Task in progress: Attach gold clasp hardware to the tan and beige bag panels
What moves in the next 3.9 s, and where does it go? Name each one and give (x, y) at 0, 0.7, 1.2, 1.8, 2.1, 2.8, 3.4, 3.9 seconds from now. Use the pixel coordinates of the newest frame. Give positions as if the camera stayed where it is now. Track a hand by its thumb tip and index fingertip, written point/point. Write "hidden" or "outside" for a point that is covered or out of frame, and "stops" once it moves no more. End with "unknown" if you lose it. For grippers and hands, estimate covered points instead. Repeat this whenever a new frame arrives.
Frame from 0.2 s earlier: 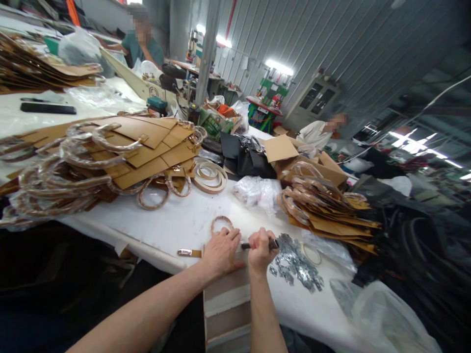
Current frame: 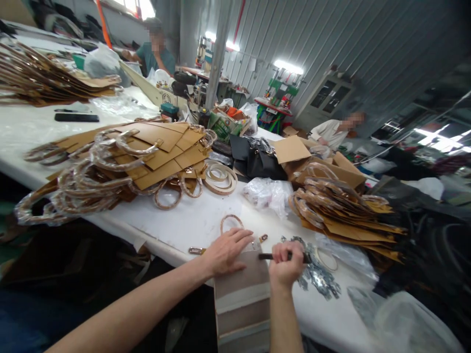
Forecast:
black metal hand tool: (283, 257) (243, 257) (234, 259) (243, 246) (231, 234) (225, 237) (228, 247) (231, 249)
tan and beige bag panel with handle: (244, 297) (242, 296) (241, 294) (239, 293) (238, 293) (235, 293) (231, 295) (226, 294)
left hand: (245, 269)/(254, 241) (220, 264)/(223, 245) (220, 264)/(224, 247) (221, 265)/(222, 240) (221, 265)/(222, 241) (220, 261)/(221, 243) (216, 244)/(222, 244) (216, 243)/(222, 245)
right hand: (295, 242)/(290, 255) (266, 244)/(256, 262) (249, 249)/(237, 267) (255, 225)/(246, 245) (240, 210)/(235, 230) (230, 215)/(228, 234) (238, 228)/(232, 248) (236, 230)/(234, 251)

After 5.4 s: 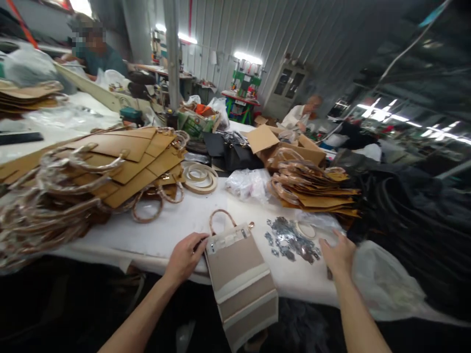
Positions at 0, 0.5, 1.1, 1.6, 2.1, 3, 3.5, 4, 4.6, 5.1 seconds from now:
strip of off-white tape: (124, 266) (124, 266) (100, 288) (91, 298) (63, 330) outside outside (159, 338) (107, 352) (101, 338)
left hand: (207, 241)/(211, 238) (191, 249)/(195, 243) (95, 280)/(109, 271) (117, 283)/(113, 300) (65, 300)/(79, 318) (142, 317)/(148, 260) (150, 329)/(165, 306) unknown
right hand: (321, 237)/(330, 230) (224, 263)/(223, 257) unknown

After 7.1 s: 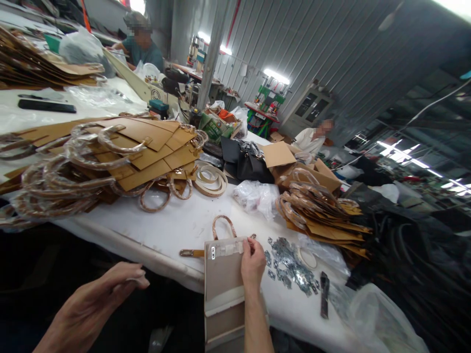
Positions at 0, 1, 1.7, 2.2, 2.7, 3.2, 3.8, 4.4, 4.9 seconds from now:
strip of off-white tape: (136, 281) (73, 340) (154, 311) (105, 326) (90, 314) (73, 314) (55, 313) (93, 271) (21, 311)
left hand: (129, 288)/(138, 280) (129, 311)/(149, 250) (150, 315)/(152, 325) (140, 324)/(137, 336) (115, 278)/(121, 286) unknown
right hand: (246, 240)/(245, 240) (143, 303)/(132, 288) (160, 315)/(159, 317) (153, 322)/(149, 330) (160, 331)/(160, 320) (218, 254)/(218, 254) (208, 249)/(217, 247) (216, 247)/(218, 248) (211, 257)/(214, 251)

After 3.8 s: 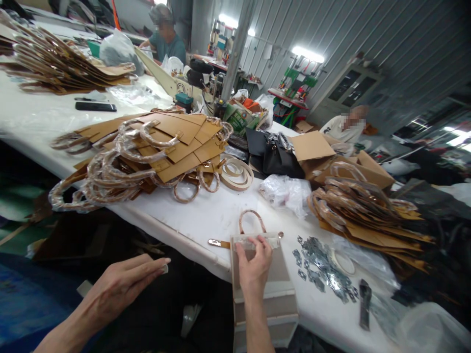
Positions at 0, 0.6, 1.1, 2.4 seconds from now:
strip of off-white tape: (121, 279) (144, 249) (98, 274) (155, 238)
left hand: (158, 275)/(170, 262) (148, 258)/(154, 240) (145, 231)/(138, 213) (180, 275)/(178, 260)
right hand: (240, 242)/(247, 240) (248, 241)/(248, 241) (244, 249)/(245, 244) (291, 266)/(276, 255)

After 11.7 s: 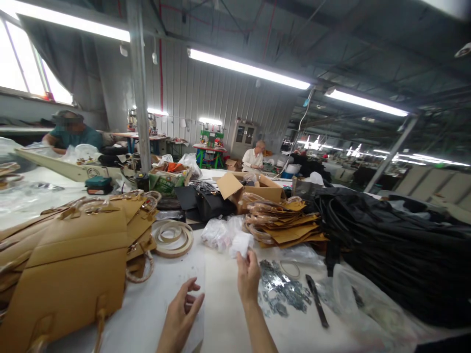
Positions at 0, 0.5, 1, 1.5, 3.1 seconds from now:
small white plastic packet: (241, 245) (191, 287) (196, 289) (197, 291) (199, 312)
left hand: (201, 294)/(197, 280) (196, 283)/(186, 267) (201, 290)/(193, 269) (202, 290)/(194, 269) (201, 297)/(203, 299)
right hand: (239, 254)/(241, 252) (234, 252)/(228, 250) (235, 242)/(234, 235) (231, 242)/(233, 243) (219, 298)/(215, 303)

